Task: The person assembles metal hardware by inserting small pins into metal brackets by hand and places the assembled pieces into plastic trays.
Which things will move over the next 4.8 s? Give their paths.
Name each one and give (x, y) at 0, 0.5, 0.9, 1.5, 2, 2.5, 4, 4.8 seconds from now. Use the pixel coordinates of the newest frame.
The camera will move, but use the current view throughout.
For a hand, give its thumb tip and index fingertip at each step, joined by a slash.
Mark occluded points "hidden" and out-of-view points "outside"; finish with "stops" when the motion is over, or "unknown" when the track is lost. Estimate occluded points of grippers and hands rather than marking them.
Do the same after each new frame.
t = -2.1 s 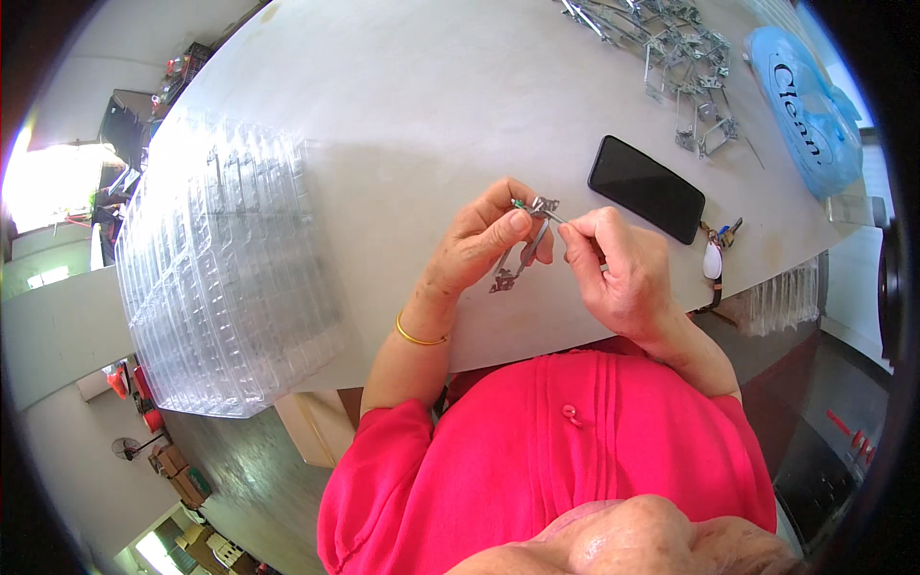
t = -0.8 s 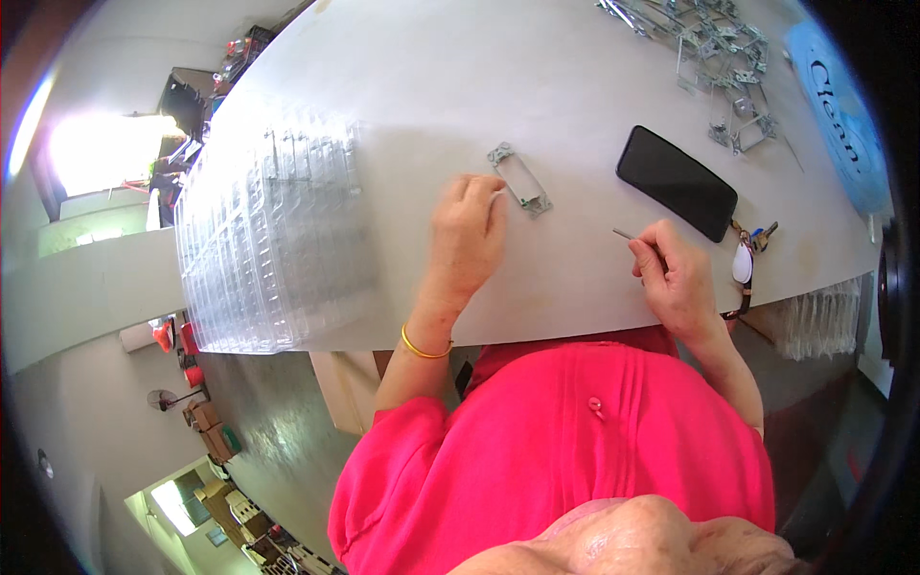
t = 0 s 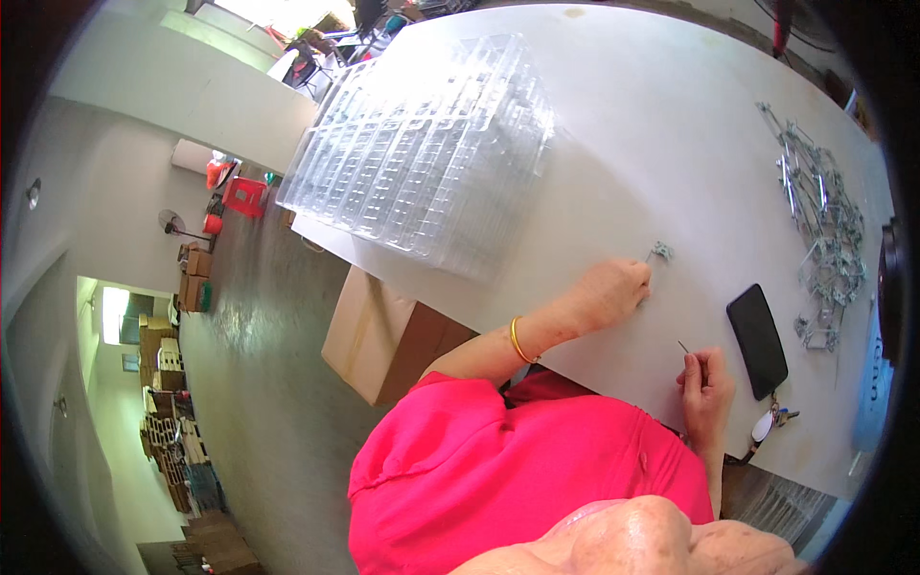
metal bracket with green screw: (654, 264) (576, 190) (300, 123) (322, 155) (332, 155) (336, 152) hidden hidden
thin metal pin: (684, 348) (690, 341) (692, 341) (696, 341) (694, 342) (695, 343) hidden (707, 359)
left hand: (646, 290)/(638, 287) (555, 235)/(555, 228) (293, 128)/(294, 133) (317, 165)/(316, 166) (329, 169)/(327, 170) (335, 172)/(333, 171) (685, 371)/(684, 359) (695, 355)/(696, 349)
right hand: (694, 356)/(694, 365) (697, 349)/(698, 358) (700, 351)/(700, 357) (704, 351)/(704, 359) (703, 352)/(703, 360) (702, 351)/(703, 358) (696, 366)/(693, 368) (706, 370)/(711, 366)

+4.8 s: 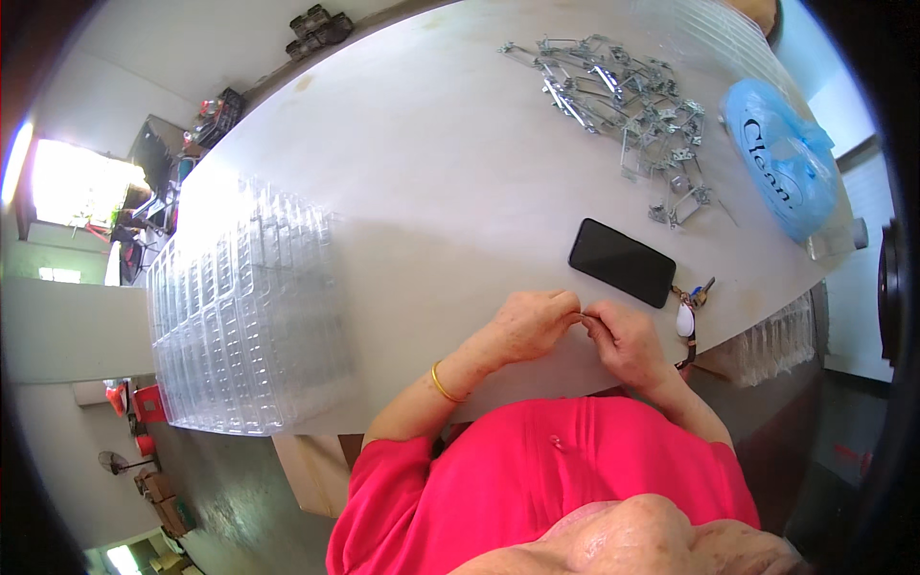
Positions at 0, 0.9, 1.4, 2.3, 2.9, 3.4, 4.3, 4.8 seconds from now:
thin metal pin: (584, 315) (611, 180) (609, 168) (613, 205) (616, 242) (602, 256) (582, 276) (587, 243)
rectangular metal bracket: hidden hidden hidden (626, 154) (568, 262) (562, 261) (534, 242) (538, 253)
left hand: (572, 317)/(570, 312) (572, 306)/(570, 302) (578, 309)/(573, 305) (571, 312)/(569, 309) (534, 262)/(542, 242) (540, 271)/(536, 252) (535, 265)/(523, 238) (543, 279)/(531, 249)
right hand: (590, 324)/(592, 318) (621, 178)/(625, 175) (621, 166)/(624, 168) (655, 136)/(642, 137) (626, 244)/(615, 252) (607, 256)/(599, 257) (592, 279)/(593, 278) (594, 250)/(589, 249)

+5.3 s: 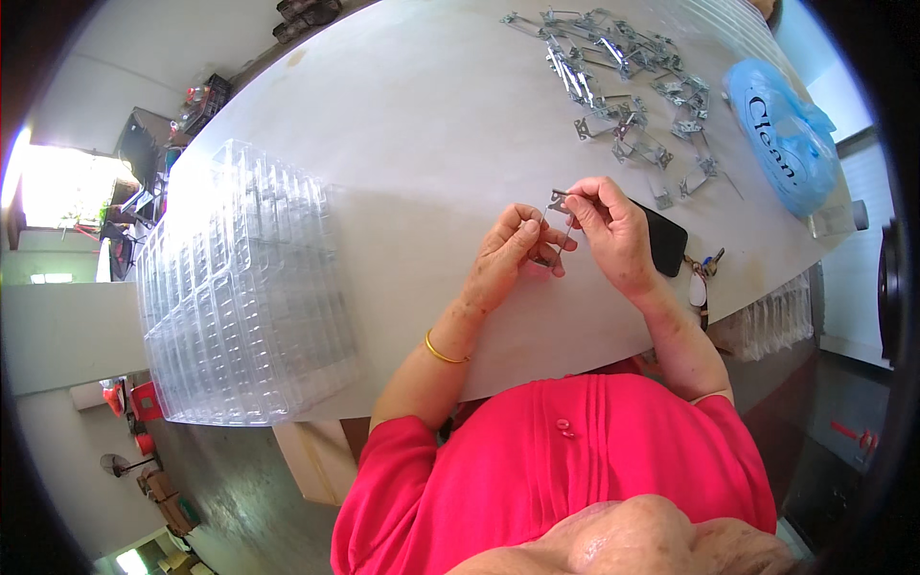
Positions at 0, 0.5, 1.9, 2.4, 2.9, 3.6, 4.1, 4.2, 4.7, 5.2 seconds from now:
thin metal pin: (571, 194) (570, 191) (569, 220) (609, 190) (598, 207) (574, 213) (573, 222) (573, 224) (586, 230) (599, 236)
rectangular metal bracket: (551, 229) (542, 229) (567, 247) (548, 248) (546, 249) (548, 249) (562, 254) (565, 253) (577, 268) (551, 258)
left hand: (533, 219)/(543, 223) (524, 214)/(537, 218) (565, 258)/(570, 232) (537, 234)/(557, 218) (532, 231)/(555, 211) (535, 241)/(552, 211) (557, 261)/(568, 232) (559, 264)/(570, 236) (571, 286)/(579, 257) (542, 239)/(555, 250)
right hand: (575, 200)/(575, 200) (580, 200)/(581, 197) (581, 229)/(587, 234) (605, 203)/(606, 206) (597, 213)/(603, 205) (587, 218)/(596, 227) (592, 219)/(577, 225) (592, 220)/(578, 229) (586, 245)/(595, 250) (603, 219)/(603, 223)

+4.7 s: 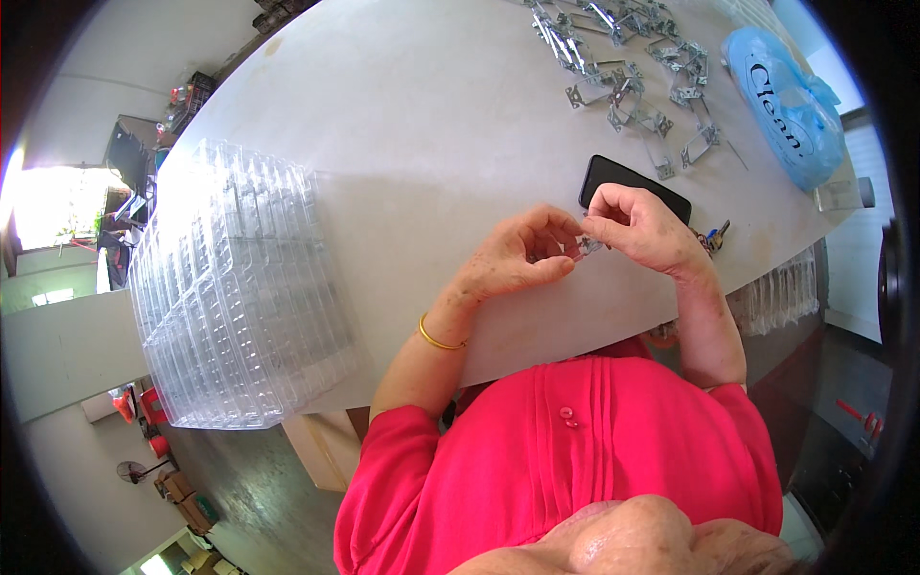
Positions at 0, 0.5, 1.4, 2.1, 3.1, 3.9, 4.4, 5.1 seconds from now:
thin metal pin: (584, 205) (599, 211) (588, 206) (577, 243) hidden (588, 196) (575, 199) (591, 213)
rectangular metal bracket: (576, 244) (548, 235) (557, 235) (539, 199) (565, 231) (554, 224) (561, 215) (564, 231)
left hand: (570, 265)/(578, 233) (537, 216)/(552, 227) (546, 224)/(552, 244) (522, 207)/(535, 222) (551, 220)/(549, 249) (544, 217)/(557, 238) (562, 239)/(559, 251) (573, 250)/(563, 231)
right hand: (585, 221)/(595, 225) (602, 193)/(602, 197) (590, 211)/(605, 205) (574, 225)/(589, 227) (609, 214)/(620, 206) (602, 207)/(615, 204) (591, 210)/(603, 223) (594, 214)/(595, 206)

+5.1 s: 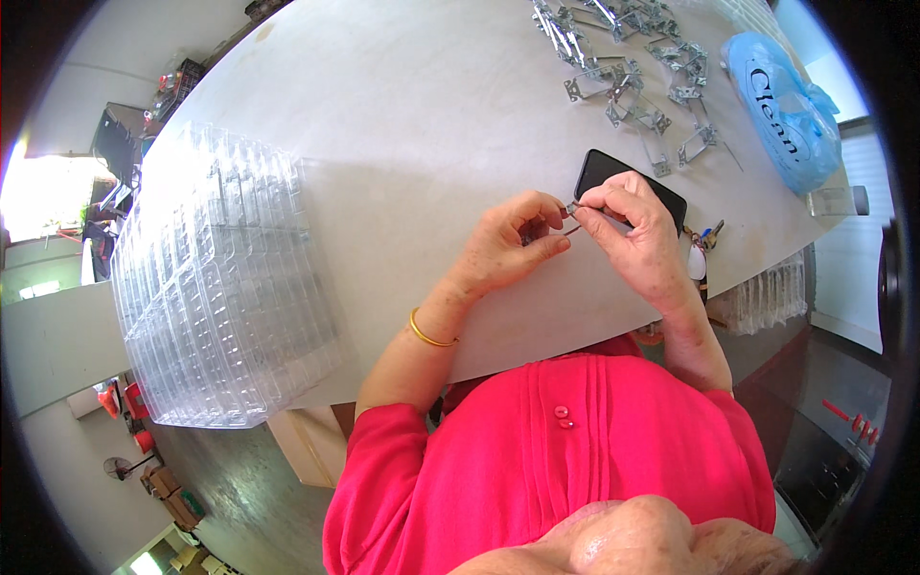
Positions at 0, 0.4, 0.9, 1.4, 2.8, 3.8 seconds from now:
thin metal pin: (586, 207) (613, 180) (585, 184) (569, 188) (579, 194) (581, 259)
rectangular metal bracket: (558, 224) (548, 220) (548, 219) (555, 226) (548, 225) (506, 210)
left hand: (566, 244)/(557, 225) (544, 222)/(549, 194) (540, 225)/(550, 185) (555, 243)/(562, 201) (536, 222)/(541, 215) (488, 217)/(514, 192)
right hand: (590, 208)/(590, 200) (618, 185)/(623, 173) (595, 193)/(608, 191) (587, 191)/(599, 212) (586, 199)/(599, 192) (596, 259)/(602, 254)

